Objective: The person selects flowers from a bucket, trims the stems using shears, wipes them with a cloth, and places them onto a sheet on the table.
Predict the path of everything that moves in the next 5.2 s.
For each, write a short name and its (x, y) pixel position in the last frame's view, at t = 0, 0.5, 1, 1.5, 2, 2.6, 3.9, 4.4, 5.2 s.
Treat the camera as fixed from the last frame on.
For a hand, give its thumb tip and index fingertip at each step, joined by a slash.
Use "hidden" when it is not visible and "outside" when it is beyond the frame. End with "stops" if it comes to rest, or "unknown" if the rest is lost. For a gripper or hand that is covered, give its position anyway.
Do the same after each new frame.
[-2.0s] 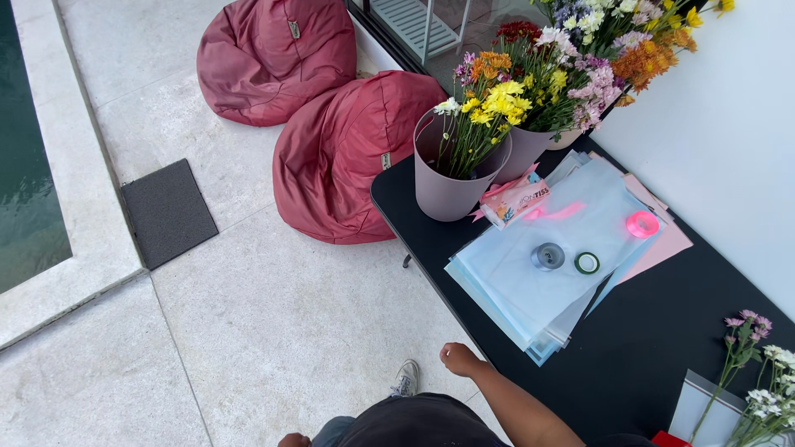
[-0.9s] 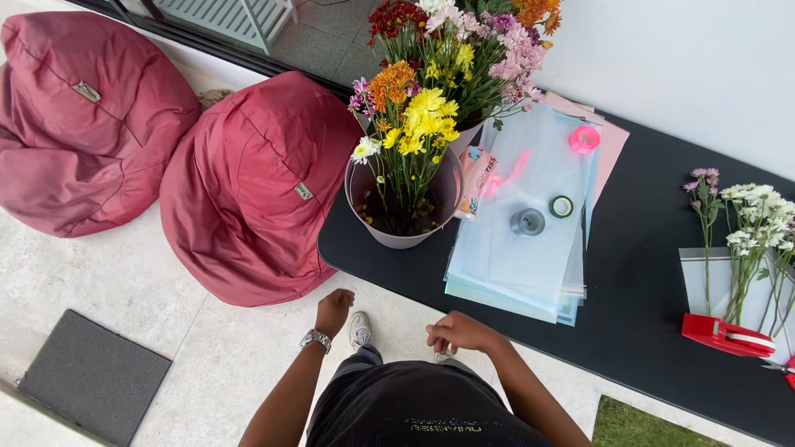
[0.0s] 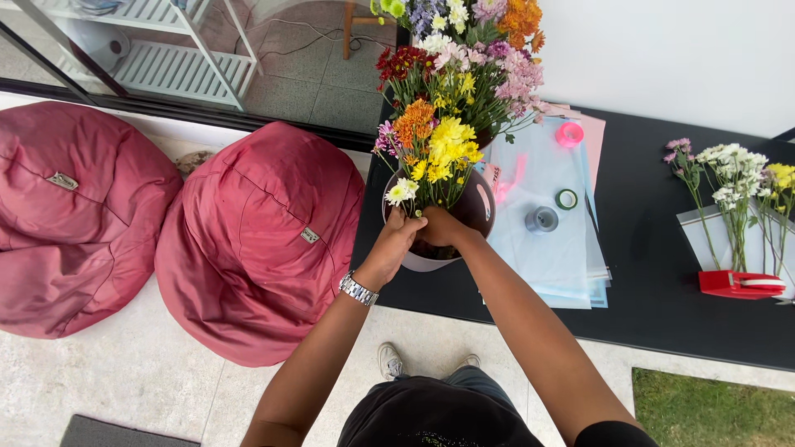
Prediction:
white chrysanthemum stem: (407, 211) (418, 206) (437, 182) (396, 185) (392, 188) (383, 190) (358, 219) (373, 210) (596, 286)
left hand: (432, 213)/(396, 201) (405, 223)/(396, 197) (433, 213)/(431, 205) (414, 208)/(415, 205) (408, 206)/(409, 203) (410, 209)/(405, 207) (405, 214)/(400, 212) (412, 210)/(407, 210) (629, 303)/(635, 300)
right hand: (416, 229)/(422, 235) (414, 224)/(436, 231) (428, 190)/(436, 195) (446, 196)/(415, 213) (430, 204)/(406, 211) (426, 212)/(406, 209) (423, 226)/(438, 186) (454, 228)/(486, 190) (660, 323)/(645, 312)

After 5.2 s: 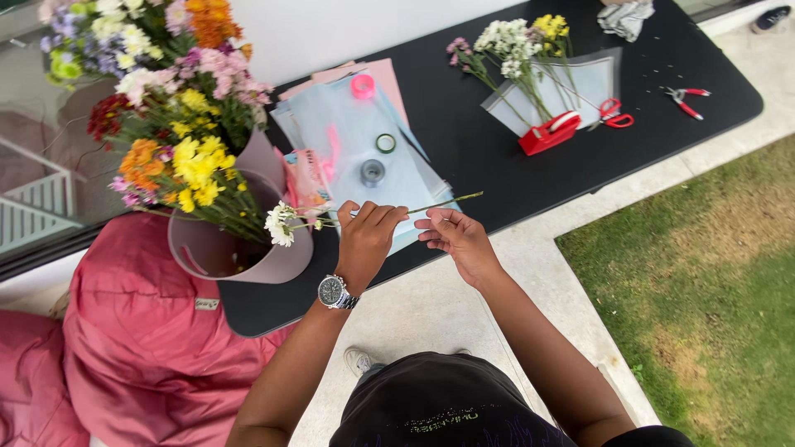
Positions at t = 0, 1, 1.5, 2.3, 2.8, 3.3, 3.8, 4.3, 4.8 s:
white chrysanthemum stem: (370, 217) (674, 227) (665, 150) (616, 98) (644, 95) (640, 73) (710, 71) (734, 127) (695, 151)
checkered cloth: (625, 17) (625, 17) (625, 17) (625, 17) (625, 17) outside (633, 149) (737, 157) (732, 175)
left hand: (403, 215)/(404, 210) (722, 256)/(734, 246) (709, 167)/(707, 162) (625, 94)/(626, 102) (653, 90)/(656, 98) (649, 72)/(655, 75) (708, 68)/(722, 67) (736, 127)/(742, 115) (712, 147)/(687, 139)
right hand: (434, 216)/(428, 213) (710, 261)/(698, 262) (734, 185)/(723, 183) (664, 91)/(655, 98) (618, 22)/(625, 36) (661, 12)/(658, 2) (670, 133)/(648, 132) (711, 143)/(667, 148) (694, 138)/(685, 167)

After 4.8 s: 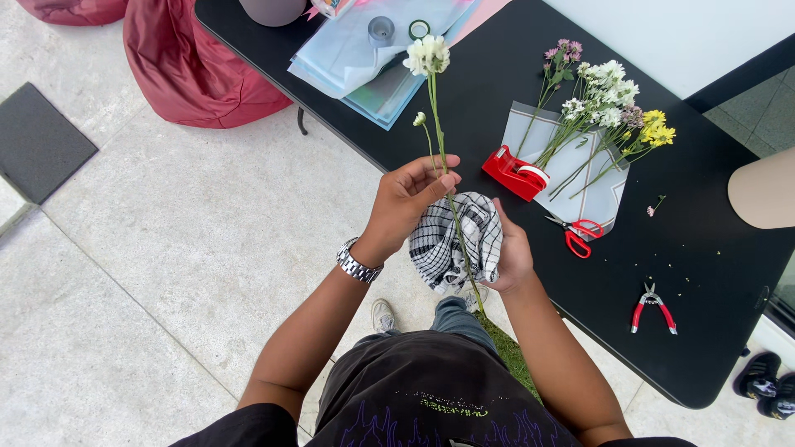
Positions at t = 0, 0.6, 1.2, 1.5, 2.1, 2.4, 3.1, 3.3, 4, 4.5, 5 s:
white chrysanthemum stem: (445, 171) (456, 175) (443, 165) (439, 169) (429, 168) (450, 171) (505, 183) (513, 185) (546, 233) (615, 229) (639, 232)
checkered cloth: (456, 241) (470, 251) (469, 262) (454, 252) (443, 265) (461, 260) (570, 260) (628, 256) (707, 175) stops
left hand: (455, 181)/(458, 162) (469, 200)/(471, 185) (455, 191)/(459, 179) (452, 196)/(457, 178) (439, 201)/(444, 183) (440, 213)/(441, 204) (533, 220)/(534, 218) (536, 209)/(541, 210) (561, 244)/(572, 246) (635, 244)/(644, 244) (663, 248)/(665, 246)
right hand: (493, 203)/(454, 207) (479, 212)/(463, 218) (479, 239)/(458, 239) (483, 217)/(455, 221) (455, 238)/(436, 223) (461, 242)/(458, 230) (612, 241)/(592, 248) (671, 249)/(663, 241) (715, 223)/(719, 223) (618, 315)/(666, 313) (649, 302)/(658, 301)

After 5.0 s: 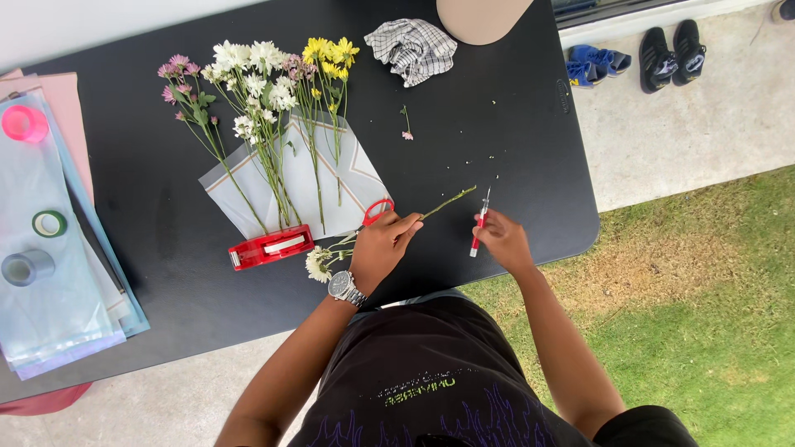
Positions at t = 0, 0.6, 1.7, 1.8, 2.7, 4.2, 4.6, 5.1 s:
white chrysanthemum stem: (390, 232) (388, 226) (393, 227) (393, 228) (393, 229) (393, 186) (401, 190) (334, 176)
left hand: (419, 225)/(421, 215) (419, 218)/(422, 209) (419, 222)/(422, 212) (420, 222)/(423, 213) (421, 224)/(425, 215) (429, 212)/(433, 211) (411, 230)/(414, 228) (351, 221)/(343, 206)
right hand: (474, 231)/(484, 210) (464, 228)/(459, 219) (468, 230)/(468, 223) (468, 230)/(468, 222) (467, 230)/(468, 233) (460, 228)/(448, 218) (417, 250)/(410, 246) (352, 241)/(349, 241)

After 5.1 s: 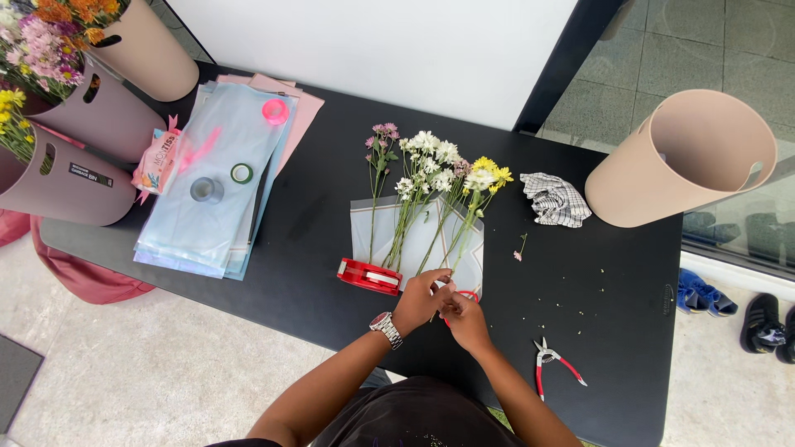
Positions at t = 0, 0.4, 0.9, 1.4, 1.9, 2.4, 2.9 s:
white chrysanthemum stem: (457, 246) (400, 222) (406, 221) stops
left hand: (451, 285)/(452, 271) (410, 234)/(412, 225) (407, 226)/(403, 218) (408, 228)/(408, 227) (403, 228)/(407, 225) (397, 220)/(403, 219) (398, 234)/(401, 230)
right hand: (440, 302)/(437, 301) (419, 280)/(417, 269) (425, 278)/(422, 273) (405, 239)/(408, 238) (404, 233)/(411, 234) (408, 231)/(412, 230) (406, 249)/(411, 238)

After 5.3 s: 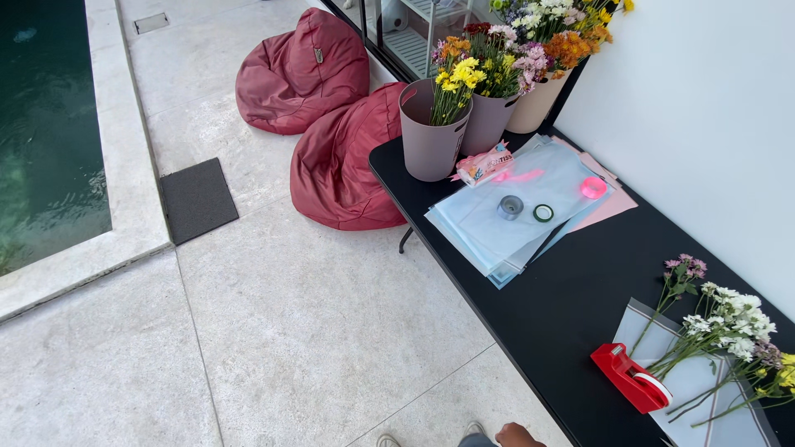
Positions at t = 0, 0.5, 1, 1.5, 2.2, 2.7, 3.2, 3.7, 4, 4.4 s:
stem with small yellow buds: hidden hidden hidden hidden hidden hidden hidden hidden (455, 110) (471, 111)
right hand: outside (457, 385)/(461, 392) (426, 295)/(427, 303) (413, 258)/(410, 267) (443, 106)/(438, 109) (458, 102)/(467, 109) (454, 106)/(456, 109) (462, 103)/(471, 101) (448, 111)/(455, 113) (465, 112)/(464, 114)

